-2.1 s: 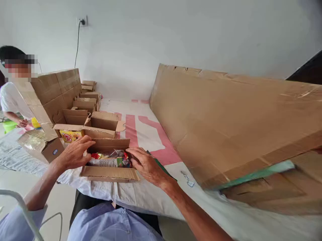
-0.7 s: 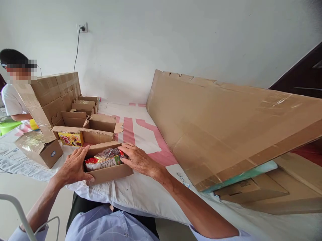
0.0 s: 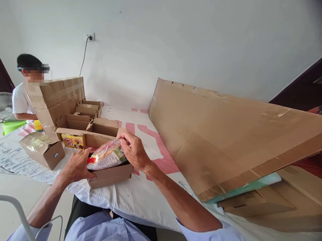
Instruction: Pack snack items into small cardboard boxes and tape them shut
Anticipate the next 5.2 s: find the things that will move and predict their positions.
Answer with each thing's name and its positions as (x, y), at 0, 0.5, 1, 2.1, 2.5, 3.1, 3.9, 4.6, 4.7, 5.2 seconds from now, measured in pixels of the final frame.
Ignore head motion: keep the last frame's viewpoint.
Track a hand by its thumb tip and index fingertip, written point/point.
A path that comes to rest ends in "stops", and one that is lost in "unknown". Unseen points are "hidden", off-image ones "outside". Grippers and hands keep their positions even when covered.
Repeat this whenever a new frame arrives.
open small cardboard box: (109, 170) (110, 168) (114, 168) (114, 168) (114, 168) (114, 168) (114, 168) (114, 168) (115, 162) (124, 192)
red and clear rice cracker bag: (107, 155) (121, 156) (132, 166) (107, 129) (104, 129) (104, 129) (104, 127) (136, 118) (143, 119) (149, 130)
left hand: (92, 175)/(95, 150) (92, 160)/(91, 146) (113, 167)/(121, 150) (99, 144)/(98, 127) (98, 144)/(96, 129) (98, 144)/(96, 130) (99, 142)/(97, 130) (108, 171)/(110, 151) (105, 182)/(111, 165) (98, 198)/(100, 206)
right hand: (122, 139)/(118, 142) (141, 120)/(139, 124) (134, 115)/(133, 119) (116, 134)/(113, 135) (114, 133)/(111, 133) (113, 134)/(111, 133) (116, 137)/(111, 134) (141, 131)/(137, 130) (148, 132)/(144, 130) (157, 142)/(155, 142)

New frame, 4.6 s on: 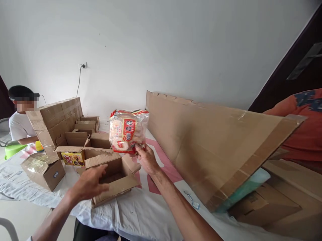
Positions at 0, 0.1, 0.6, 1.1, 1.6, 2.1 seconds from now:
open small cardboard box: (111, 177) (110, 176) (122, 207) (120, 201) (118, 199) (118, 199)
red and clear rice cracker bag: (128, 132) (134, 132) (142, 141) (141, 143) (143, 151) (148, 153)
left hand: (107, 187)/(108, 166) (106, 200)/(110, 180) (98, 218)/(101, 227) (99, 217)/(106, 217) (90, 154)/(96, 149) (91, 155)/(94, 155)
right hand: (134, 143)/(132, 143) (140, 144)/(138, 142) (151, 153)/(151, 152) (152, 154)/(151, 151) (151, 161)/(151, 161) (155, 163)/(154, 162)

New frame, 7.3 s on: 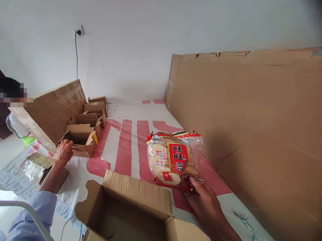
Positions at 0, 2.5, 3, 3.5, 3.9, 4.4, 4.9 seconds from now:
open small cardboard box: (130, 213) (114, 158) (112, 145) (109, 148) stops
red and clear rice cracker bag: (174, 159) (74, 158) (76, 157) (75, 161) (75, 157) (72, 163) (69, 168)
left hand: (70, 149)/(75, 147) (78, 160)/(61, 156) (82, 158)/(66, 153) (81, 164)/(67, 158) (78, 159)/(66, 151) (73, 166)/(59, 156) (91, 205)/(93, 197)
right hand: (182, 178)/(185, 177) (114, 138)/(107, 136) (109, 130)/(103, 126) (111, 144)/(105, 144) (105, 212)/(103, 206) (105, 205)/(108, 212) (94, 214)/(102, 218)

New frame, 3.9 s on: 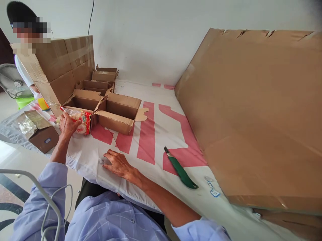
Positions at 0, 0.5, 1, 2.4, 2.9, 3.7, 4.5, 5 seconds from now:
red and clear rice cracker bag: (78, 121) (75, 126) stops
taped small cardboard box: (38, 132) (38, 132) (38, 132) (38, 132) (38, 132) (38, 132) (38, 132) (49, 138)
small blue and white label: (104, 161) (109, 158) (105, 158) (95, 153) (53, 118) (43, 107) (41, 105) hidden
left hand: (81, 122)/(69, 113) (76, 128)/(62, 117) (100, 155)/(99, 151) (98, 156)/(95, 156) (54, 119)/(51, 121) (43, 97)/(42, 99) (41, 98)/(40, 99) unknown
right hand: (103, 165)/(103, 161) (108, 158)/(108, 164) (103, 160)/(108, 165) (94, 153)/(95, 157) (93, 150)/(92, 153) (97, 157)/(94, 161) stops

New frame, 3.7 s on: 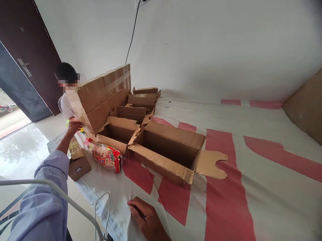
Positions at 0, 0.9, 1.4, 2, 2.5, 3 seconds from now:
taped small cardboard box: (77, 161) (77, 161) (83, 170) (92, 186) (150, 219) (153, 232)
right hand: (129, 206)/(125, 209) (129, 206)/(124, 210) (127, 205)/(125, 210) (127, 219)/(124, 197) outside/(186, 212) outside

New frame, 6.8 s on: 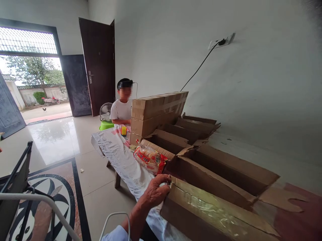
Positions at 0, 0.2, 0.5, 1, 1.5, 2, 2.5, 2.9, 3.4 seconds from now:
green utility knife: hidden hidden hidden outside (254, 206) (241, 204) (230, 198) (215, 190) outside
left hand: (169, 192)/(177, 187) (169, 192)/(177, 186) (169, 192)/(178, 186) (174, 183)/(179, 179) (184, 184)/(183, 179) (179, 183)/(185, 178) (179, 184)/(185, 178) (176, 182)/(184, 178) (178, 180)/(184, 175)

